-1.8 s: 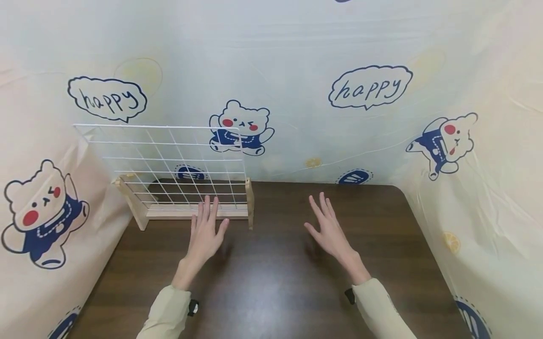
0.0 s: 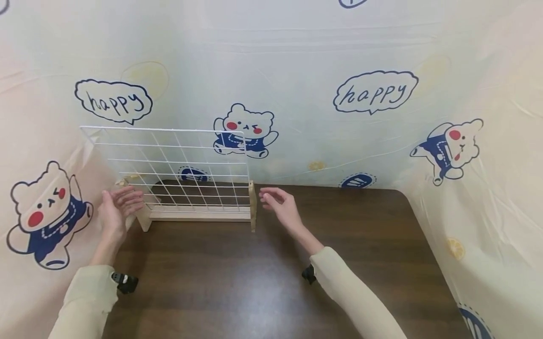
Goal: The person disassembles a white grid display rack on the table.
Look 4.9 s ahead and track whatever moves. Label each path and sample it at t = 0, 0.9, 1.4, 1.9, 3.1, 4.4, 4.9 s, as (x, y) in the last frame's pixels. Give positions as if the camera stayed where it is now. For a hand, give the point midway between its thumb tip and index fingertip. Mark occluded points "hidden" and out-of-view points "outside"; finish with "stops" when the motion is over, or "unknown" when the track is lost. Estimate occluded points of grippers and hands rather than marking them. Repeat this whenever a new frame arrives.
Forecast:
left hand: (110, 188) (90, 169) (90, 160) (94, 157) (99, 155) (94, 150) (90, 143)
right hand: (255, 193) (246, 160) (239, 158) (233, 160) (233, 159) (233, 157) (233, 151)

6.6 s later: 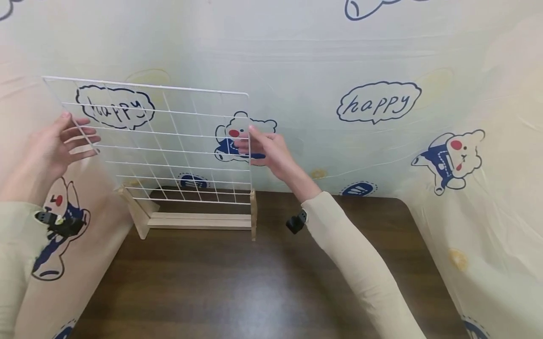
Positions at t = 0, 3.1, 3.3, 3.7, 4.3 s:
white wire grid panel: (176, 149) (170, 129) (178, 130) (191, 133) (214, 137)
right hand: (236, 131) (246, 103) (254, 104) (269, 104) (292, 110)

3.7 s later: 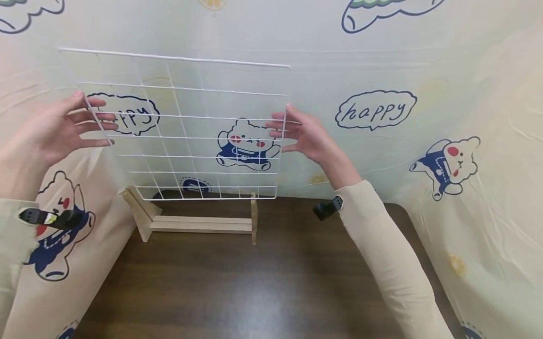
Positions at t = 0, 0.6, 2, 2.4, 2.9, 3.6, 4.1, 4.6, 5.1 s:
white wire grid panel: (194, 138) (216, 142) (274, 178) (283, 185) (296, 195) (315, 218) (323, 226) (331, 232) (337, 234)
left hand: (84, 99) (113, 104) (195, 141) (208, 149) (223, 159) (247, 176) (255, 184) (260, 191) (269, 202)
right hand: (270, 111) (292, 116) (335, 149) (342, 156) (352, 163) (369, 180) (376, 194) (382, 203) (390, 206)

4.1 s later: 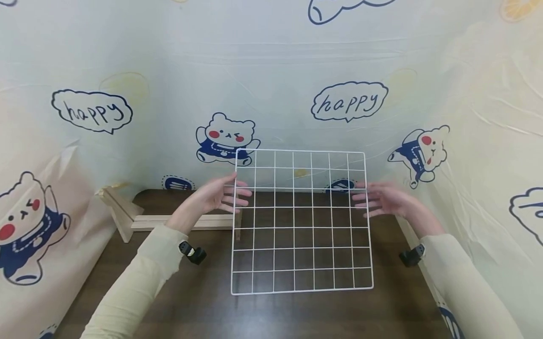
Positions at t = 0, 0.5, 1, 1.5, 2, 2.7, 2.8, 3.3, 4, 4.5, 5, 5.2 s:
white wire grid panel: (302, 218) (309, 224) (315, 226) (318, 234) (321, 236) (318, 237) (318, 237) (317, 239) (315, 244) stops
left hand: (234, 180) (239, 186) (248, 197) (254, 203) (259, 206) (258, 211) (258, 211) (258, 214) (257, 220) (256, 220) stops
right hand: (352, 186) (359, 194) (367, 196) (368, 204) (369, 207) (361, 210) (360, 210) (359, 213) (360, 216) (358, 218) (356, 220) (355, 222)

